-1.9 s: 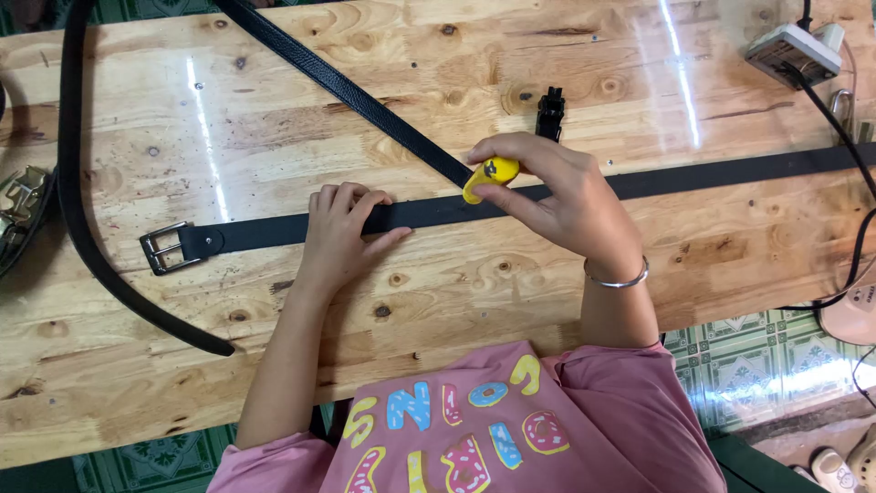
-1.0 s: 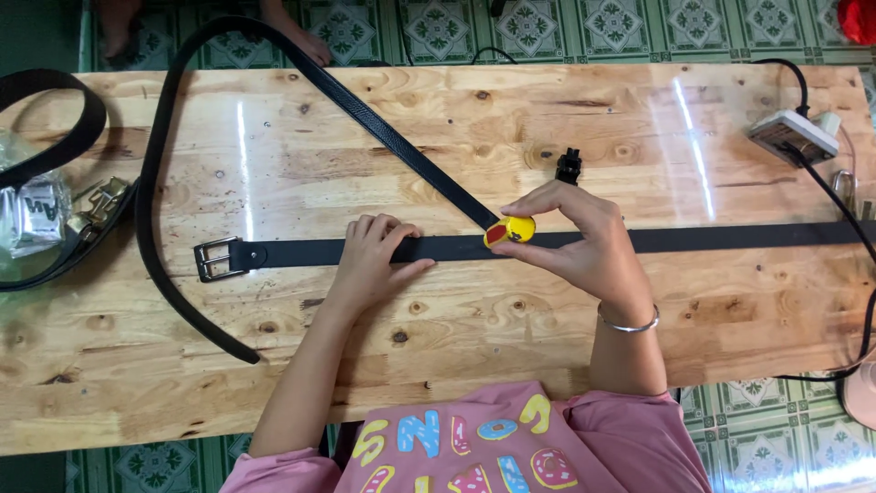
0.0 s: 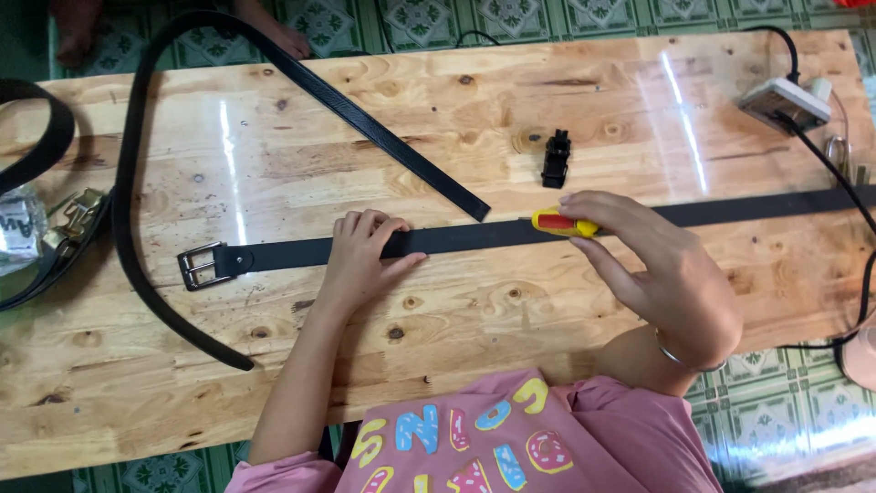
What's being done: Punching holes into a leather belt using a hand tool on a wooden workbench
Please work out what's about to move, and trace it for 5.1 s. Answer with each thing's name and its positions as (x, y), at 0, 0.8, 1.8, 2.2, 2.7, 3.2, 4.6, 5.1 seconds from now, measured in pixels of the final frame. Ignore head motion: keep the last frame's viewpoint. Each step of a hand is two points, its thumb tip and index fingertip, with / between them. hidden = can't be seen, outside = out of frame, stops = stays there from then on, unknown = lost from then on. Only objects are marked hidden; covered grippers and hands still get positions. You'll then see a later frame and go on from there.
yellow and red handled awl: (554, 223) (530, 234) (536, 223) (537, 200) (545, 208) (549, 211) (497, 208) (468, 202)
right hand: (580, 245)/(566, 208) (549, 254)/(527, 227) (545, 205)/(567, 219) (587, 186)/(558, 163) (569, 209)/(549, 169) (582, 182)/(580, 184) (473, 211)/(481, 205) (432, 220)/(450, 188)

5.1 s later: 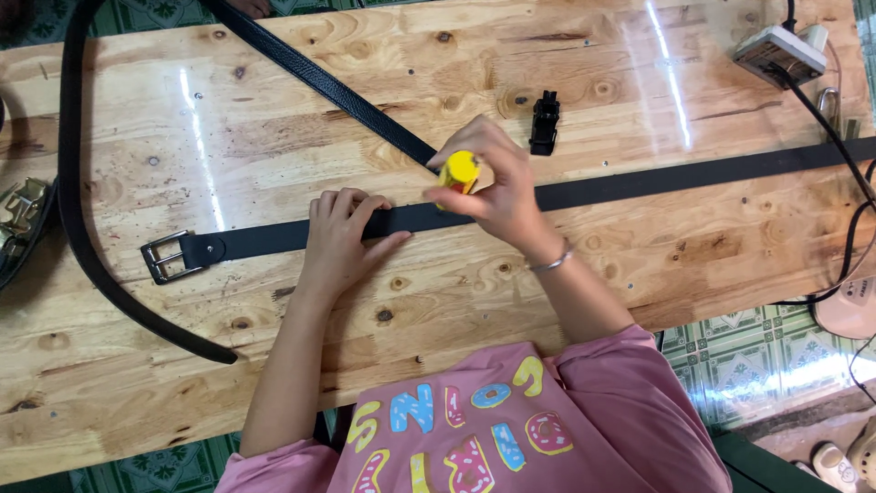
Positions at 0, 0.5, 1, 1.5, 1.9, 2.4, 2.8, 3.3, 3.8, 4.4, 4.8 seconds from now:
yellow and red handled awl: (457, 177) (493, 187) (490, 189) (521, 177) (558, 173) (567, 171) (584, 169) (547, 203) (546, 188) (520, 175) (562, 192)
right hand: (418, 198)/(436, 162) (474, 210)/(481, 169) (471, 211)/(478, 170) (478, 178)/(502, 162) (550, 156)/(564, 152) (559, 154)/(576, 152) (574, 153)/(594, 150) (502, 198)/(524, 185) (526, 175)/(543, 174) (482, 173)/(501, 157) (557, 178)/(571, 174)

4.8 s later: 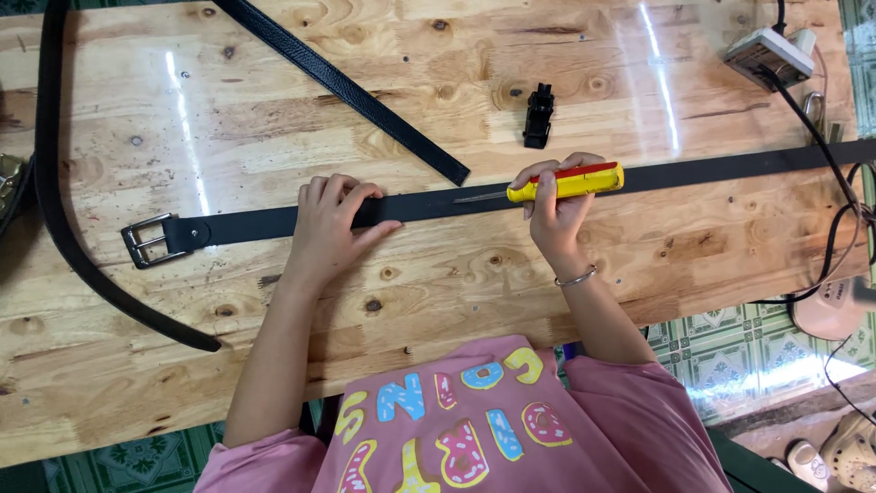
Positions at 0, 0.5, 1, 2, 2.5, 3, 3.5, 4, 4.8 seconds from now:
yellow and red handled awl: (554, 185) (568, 183) (570, 184) (523, 195) (370, 193) (349, 195) (400, 173) (526, 176) (537, 185)
right hand: (550, 170)/(564, 167) (558, 166)/(574, 165) (550, 171)/(572, 166) (484, 189)/(511, 177) (369, 214)/(355, 166) (351, 219)/(334, 173) (378, 200)/(385, 161) (494, 163)/(522, 153) (498, 173)/(535, 162)

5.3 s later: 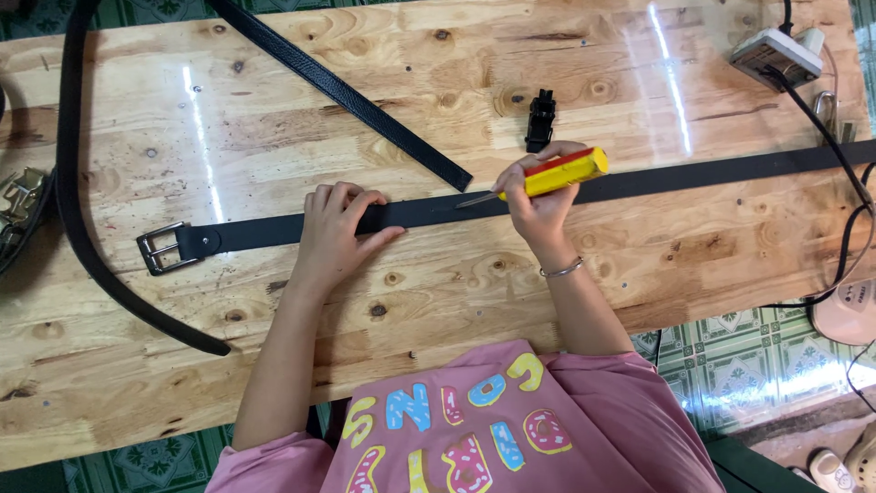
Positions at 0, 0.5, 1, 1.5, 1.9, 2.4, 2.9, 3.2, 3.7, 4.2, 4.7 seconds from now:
yellow and red handled awl: (547, 178) (442, 144) (533, 176) (537, 185) (549, 184) (563, 175) (543, 182) (495, 178) (383, 188) (383, 178) (467, 183)
right hand: (506, 169)/(537, 157) (420, 165)/(444, 112) (491, 169)/(521, 162) (499, 173)/(527, 170) (507, 174)/(538, 171) (524, 163)/(551, 162) (509, 168)/(530, 169) (460, 173)/(478, 172) (380, 199)/(368, 175) (370, 194)/(365, 169) (431, 187)/(436, 175)

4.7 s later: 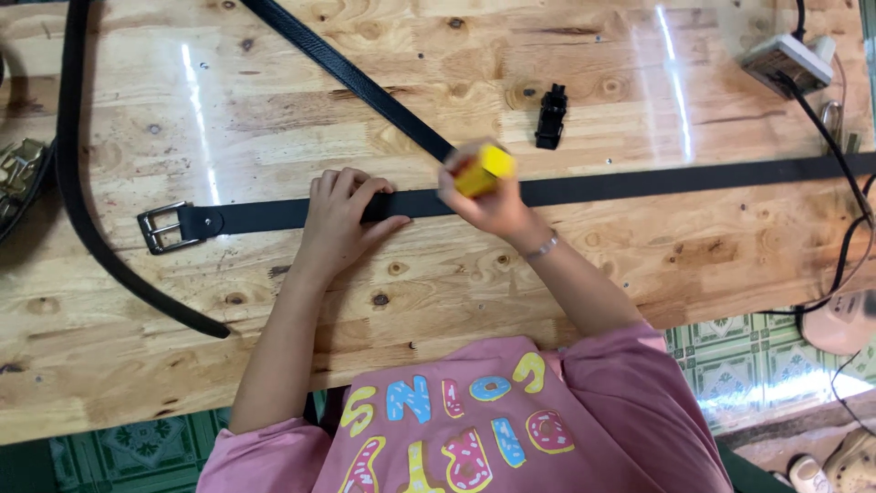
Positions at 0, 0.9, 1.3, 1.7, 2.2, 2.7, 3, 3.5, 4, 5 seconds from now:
yellow and red handled awl: (478, 174) (535, 188) (543, 183) (552, 187) (565, 188) (562, 192) (563, 194) (579, 188) (572, 201) (423, 176)
left hand: (407, 219)/(388, 188) (406, 337)/(400, 283) (327, 449)/(372, 397) outside (449, 216)/(435, 180) (446, 213)/(435, 189) (446, 213)/(434, 192) (445, 213)/(435, 190) (446, 214)/(433, 189) (443, 221)/(407, 201)
right hand: (441, 177)/(447, 165) (497, 170)/(523, 167) (520, 167)/(540, 160) (527, 170)/(547, 169) (538, 172)/(559, 169) (527, 175)/(555, 176) (529, 175)/(557, 178) (546, 170)/(574, 173) (546, 183)/(568, 187) (414, 199)/(426, 163)

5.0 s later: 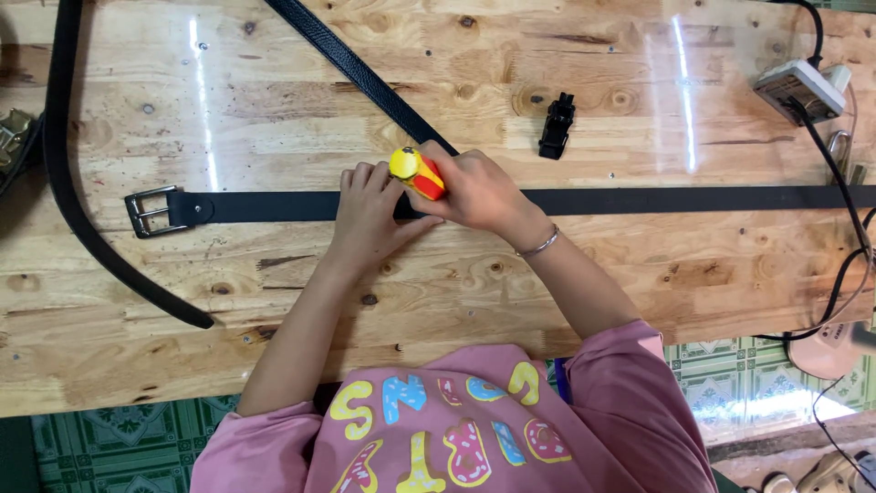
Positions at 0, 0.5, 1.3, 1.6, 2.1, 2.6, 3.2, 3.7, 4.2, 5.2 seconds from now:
yellow and red handled awl: (420, 175) (390, 174) (498, 168) (539, 187) (562, 191) (579, 193) (560, 201) (603, 178) (722, 188) (718, 185)
left hand: (438, 221)/(402, 199) (431, 223)/(405, 179) (441, 221)/(417, 192) (442, 220)/(415, 190) (442, 221)/(416, 191) (440, 220)/(417, 190) (442, 219)/(418, 190) (431, 220)/(428, 186) (411, 219)/(400, 192) (421, 200)/(394, 188)
right hand: (409, 198)/(423, 163) (375, 199)/(388, 160) (449, 173)/(466, 157) (508, 178)/(526, 174) (531, 179)/(549, 175) (545, 179)/(566, 176) (527, 188)/(548, 183) (535, 170)/(547, 157) (728, 181)/(715, 174) (716, 172)/(707, 171)

